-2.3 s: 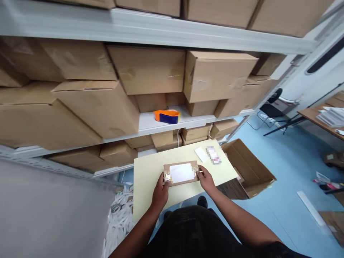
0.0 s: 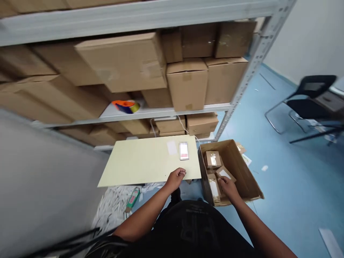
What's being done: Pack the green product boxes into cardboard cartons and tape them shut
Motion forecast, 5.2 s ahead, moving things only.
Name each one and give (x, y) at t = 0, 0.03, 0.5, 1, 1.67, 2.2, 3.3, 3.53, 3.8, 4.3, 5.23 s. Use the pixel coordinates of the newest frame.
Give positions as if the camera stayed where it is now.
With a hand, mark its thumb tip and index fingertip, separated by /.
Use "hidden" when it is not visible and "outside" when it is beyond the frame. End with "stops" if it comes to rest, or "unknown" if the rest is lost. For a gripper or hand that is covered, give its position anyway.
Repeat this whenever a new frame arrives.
green product box: hidden hidden outside outside outside outside outside (89, 205) (120, 179) (127, 169) (133, 161)
pink bottle: hidden hidden hidden hidden hidden hidden hidden hidden (118, 172) (121, 168) (105, 154)
left hand: (184, 173)/(186, 172) (182, 175)/(184, 173) (139, 212)/(142, 208) outside outside outside outside (66, 239)/(83, 232) (93, 211)/(98, 207) (120, 179)/(124, 166) (88, 159)/(95, 156)
right hand: (219, 179)/(217, 181) (219, 179)/(217, 180) (185, 182)/(186, 184) (112, 223)/(120, 218) (61, 257)/(73, 251) outside outside (83, 204)/(91, 193) (117, 184)/(122, 172) (127, 177)/(130, 167) (131, 167)/(140, 152)

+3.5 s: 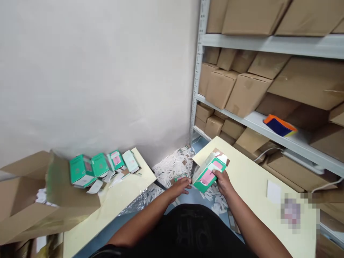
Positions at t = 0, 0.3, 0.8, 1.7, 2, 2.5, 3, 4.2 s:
green product box: (210, 172) (226, 172) (231, 167) (238, 165) (240, 163) stops
pink bottle: hidden (228, 165) (230, 163) (235, 145) (237, 153) (242, 147) stops
left hand: (192, 181)/(193, 183) (209, 179)/(209, 178) (228, 172)/(232, 163) (224, 139)/(224, 139) (223, 149)/(229, 154) (231, 146)/(239, 157) (231, 143)/(236, 151) (233, 144)/(238, 151)
right hand: (212, 169)/(211, 164) (225, 174)/(229, 167) (225, 172)/(230, 166) (235, 169)/(248, 163) (246, 158)/(253, 151) (249, 143)/(250, 140) (247, 141)/(249, 141) (268, 142)/(257, 140)

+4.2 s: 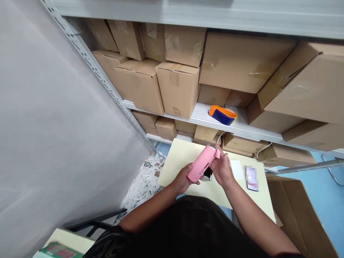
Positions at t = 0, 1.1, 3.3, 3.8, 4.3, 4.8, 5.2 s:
green product box: (207, 174) (209, 172) (192, 153) (187, 146) stops
pink bottle: (202, 164) (214, 169) hidden hidden hidden hidden hidden
orange and blue tape dispenser: (223, 115) (223, 115) (223, 115) (223, 115) (223, 115) (220, 113) (230, 151)
left hand: (192, 165)/(200, 165) (204, 170)/(202, 171) (189, 162)/(190, 152) (182, 158)/(179, 149) (169, 182)/(172, 179) (177, 185)/(179, 180) (175, 182)/(178, 179)
right hand: (224, 152)/(213, 146) (215, 171)/(224, 163) (190, 159)/(192, 154) (189, 156)/(193, 151) (220, 167)/(221, 164) (223, 118)/(227, 114) (233, 162)/(234, 157)

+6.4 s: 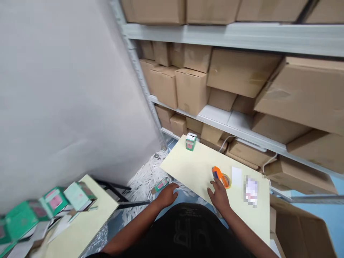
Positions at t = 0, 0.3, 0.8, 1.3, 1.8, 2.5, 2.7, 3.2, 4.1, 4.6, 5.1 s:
folding cardboard carton with white labels: hidden hidden hidden hidden hidden hidden hidden outside (148, 191) (170, 169) (185, 167)
left hand: (176, 193)/(179, 187) (155, 212)/(159, 204) outside/(93, 257) outside unknown
right hand: (209, 188)/(210, 183) (194, 190)/(196, 185) (132, 211)/(137, 203) (74, 240)/(82, 234) outside outside outside outside (182, 183)/(181, 172) (199, 171)/(195, 167) (201, 169)/(204, 166)

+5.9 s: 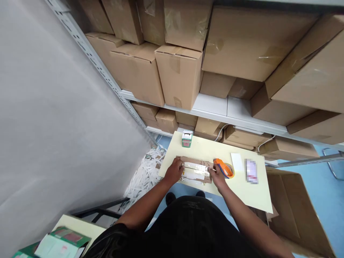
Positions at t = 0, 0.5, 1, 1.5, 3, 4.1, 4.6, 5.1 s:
orange and blue tape dispenser: (224, 168) (222, 167) (222, 165) (191, 164) (200, 167) (229, 184) (225, 169) (230, 174)
folding cardboard carton with white labels: (196, 171) (195, 171) (195, 172) (189, 176) (198, 176) (200, 171) (199, 170) (202, 166)
left hand: (183, 167)/(184, 163) (184, 166)/(188, 164) (186, 164)/(188, 160) (183, 155)/(186, 160) (191, 174)/(193, 160) (190, 174)/(192, 159) (188, 168)/(185, 159) (187, 177)/(186, 165)
right hand: (211, 168)/(210, 164) (217, 173)/(220, 167) (225, 170)/(226, 165) (192, 161)/(196, 163) (200, 164)/(204, 165) (226, 172)/(230, 180) (224, 170)/(226, 170) (216, 174)/(215, 178)

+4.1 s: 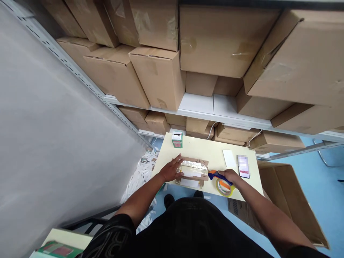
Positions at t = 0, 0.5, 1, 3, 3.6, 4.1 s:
orange and blue tape dispenser: (222, 181) (218, 166) (222, 171) stops
folding cardboard carton with white labels: (192, 171) (192, 170) (194, 166) (194, 175) (182, 185) (147, 247)
left hand: (182, 174)/(184, 160) (181, 169)/(178, 160) (180, 178)/(178, 166) (183, 195)/(182, 174) (170, 203)/(169, 198) outside
right hand: (219, 170)/(223, 177) (217, 167)/(219, 168) (208, 173)/(208, 176) (207, 173)/(207, 174) (196, 178)/(197, 179) (164, 219)/(167, 214)

